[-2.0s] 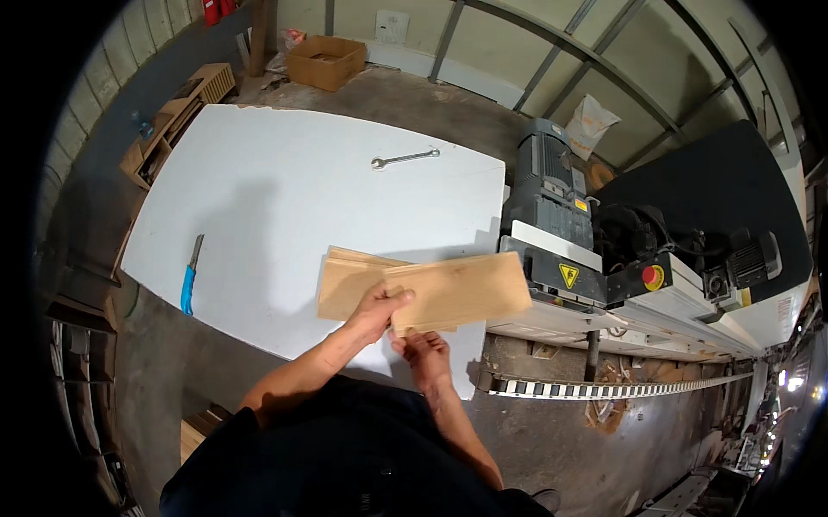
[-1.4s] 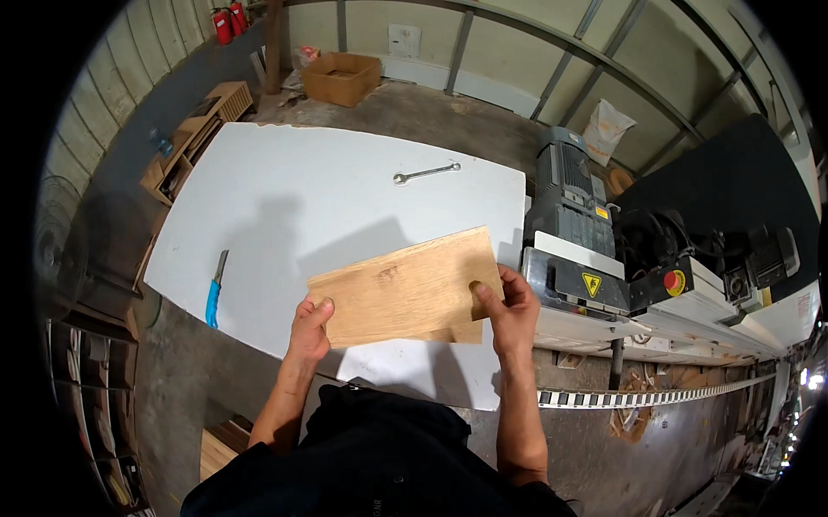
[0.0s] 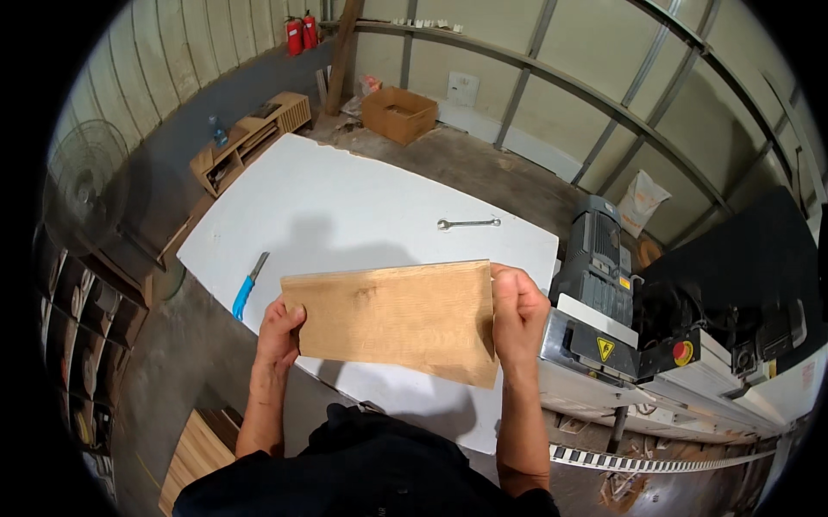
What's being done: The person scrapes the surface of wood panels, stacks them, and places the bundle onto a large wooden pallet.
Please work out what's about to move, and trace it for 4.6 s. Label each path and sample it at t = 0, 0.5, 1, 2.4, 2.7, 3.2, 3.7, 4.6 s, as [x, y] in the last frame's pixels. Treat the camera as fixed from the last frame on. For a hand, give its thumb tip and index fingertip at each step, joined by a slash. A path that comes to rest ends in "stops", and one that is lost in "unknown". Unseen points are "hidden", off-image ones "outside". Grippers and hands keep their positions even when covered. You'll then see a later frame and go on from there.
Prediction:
light wood panel: [391, 317] [399, 327] [437, 343] [439, 346] [439, 346] hidden hidden hidden
light wood panel: hidden hidden hidden [572, 356] [499, 352] [436, 335] [435, 349] hidden
stack of light wood panels: [453, 375] [453, 375] [453, 375] [453, 375] [453, 375] [453, 375] [453, 375] [434, 324]
left hand: [302, 309]/[312, 291] [321, 317]/[329, 301] [386, 321]/[388, 316] [413, 345]/[415, 329] [449, 355]/[453, 350] [372, 335]/[380, 324] [382, 327]/[385, 316] [386, 336]/[378, 308]
right hand: [497, 271]/[482, 275] [500, 294]/[490, 298] [501, 352]/[507, 341] [541, 358]/[536, 359] [456, 379]/[452, 378] [515, 349]/[515, 345] [503, 351]/[501, 352] [483, 365]/[509, 341]

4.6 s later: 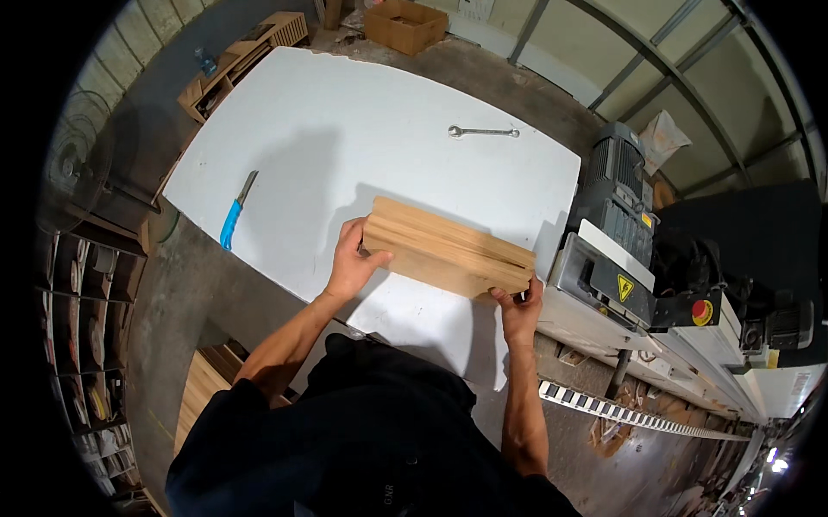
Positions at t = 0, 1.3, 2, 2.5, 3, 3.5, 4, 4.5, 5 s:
stack of light wood panels: [449, 248] [434, 248] [294, 467] outside outside [294, 508] [299, 500] [288, 493] [287, 490]
left hand: [389, 255]/[380, 223] [378, 277]/[360, 229] [311, 394]/[255, 375] [282, 515]/outside outside [333, 500]/[340, 496] [329, 494]/[336, 491] [316, 490]/[321, 487] [314, 491]/[319, 488]
right hand: [494, 291]/[524, 266] [492, 306]/[517, 277] [443, 316]/[445, 274] [269, 425]/[244, 407] [285, 470]/[279, 465] [290, 466]/[289, 461] [287, 463]/[283, 454] [281, 454]/[284, 449] [282, 452]/[284, 449]

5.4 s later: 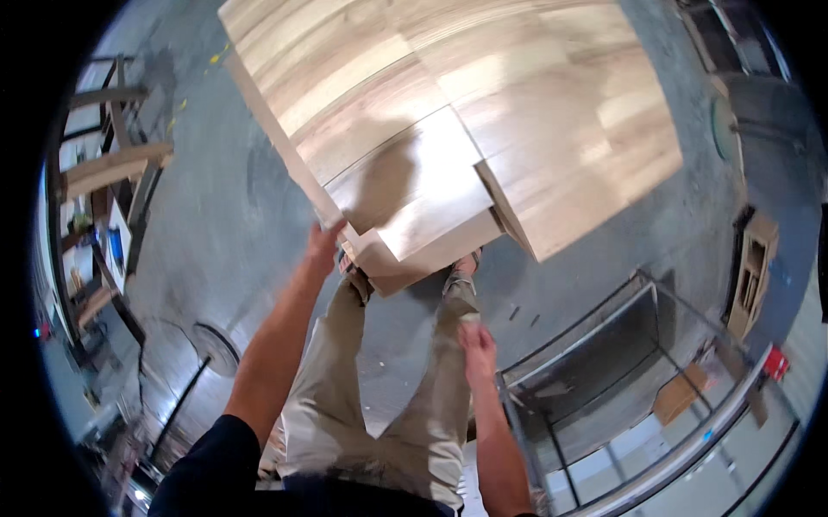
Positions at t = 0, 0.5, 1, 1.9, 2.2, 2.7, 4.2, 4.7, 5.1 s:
left hand: [341, 219]/[334, 220] [306, 301]/[310, 304] [538, 424]/[532, 420] outside/[583, 516] outside/[597, 516] outside outside outside outside
right hand: [469, 326]/[466, 322] [423, 465]/[419, 463] unknown

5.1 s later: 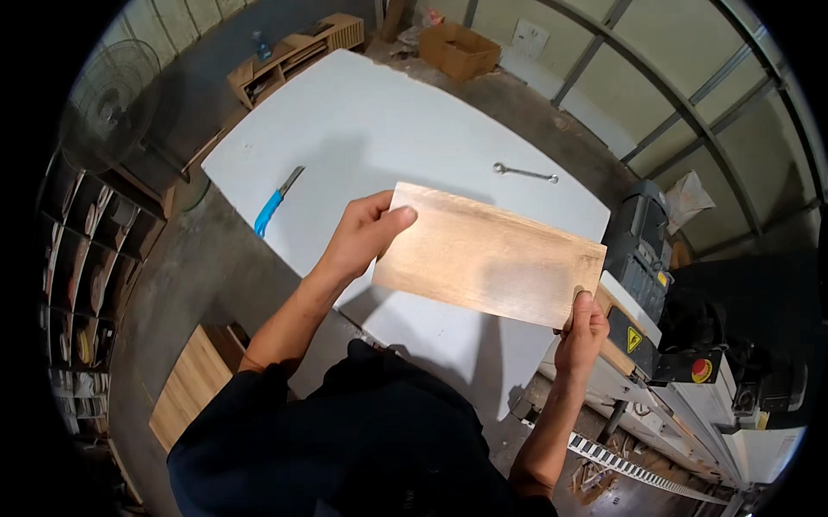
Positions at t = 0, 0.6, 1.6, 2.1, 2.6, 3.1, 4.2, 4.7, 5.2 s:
light wood panel: [492, 257] [464, 262] [449, 297] [449, 297] [449, 297] hidden hidden hidden hidden
light wood panel: [615, 355] [615, 355] [534, 296] [494, 289] [477, 272] [463, 279] [462, 289] [461, 300] [461, 300]
light wood panel: hidden hidden hidden [609, 324] [609, 324] [609, 324] [609, 324] [582, 313] [532, 253]
left hand: [410, 213]/[422, 207] [403, 216]/[412, 224] [468, 289]/[474, 285] [411, 261]/[422, 247] [402, 253]/[417, 219] [398, 233]/[407, 235] [406, 256]/[399, 242] [486, 298]/[488, 291] [440, 240]/[451, 233]
right hand: [587, 296]/[569, 308] [539, 314]/[538, 298] [502, 315]/[503, 308] [549, 325]/[559, 314] [566, 310]/[576, 294] [572, 313]/[562, 319] [545, 315]/[538, 313] [533, 316]/[531, 311] [584, 310]/[578, 303]

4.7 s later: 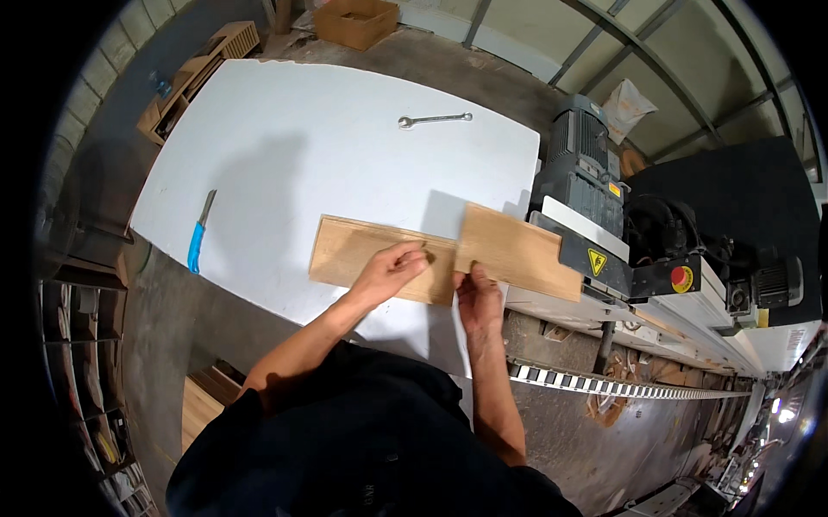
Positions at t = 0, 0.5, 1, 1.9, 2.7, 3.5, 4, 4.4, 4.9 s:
light wood panel: [517, 253] [394, 213] [289, 234] [320, 269] [331, 263] [345, 250] [389, 263] [377, 247] [377, 247]
light wood panel: hidden hidden hidden hidden hidden [555, 254] [555, 254] [506, 261] [367, 273]
left hand: [420, 261]/[423, 252] [341, 220]/[354, 207] [243, 181]/[294, 172] [270, 194]/[314, 232] [261, 185]/[328, 220] [316, 244]/[308, 206] [331, 258]/[327, 234] [422, 268]/[425, 257] [304, 255]/[312, 255]
right hand: [479, 265]/[476, 259] [526, 247]/[518, 241] [524, 236]/[524, 217] [529, 211]/[525, 248] [518, 207]/[517, 241] [478, 285]/[483, 265] [531, 259]/[511, 263] [465, 282]/[462, 282] [502, 269]/[497, 270]

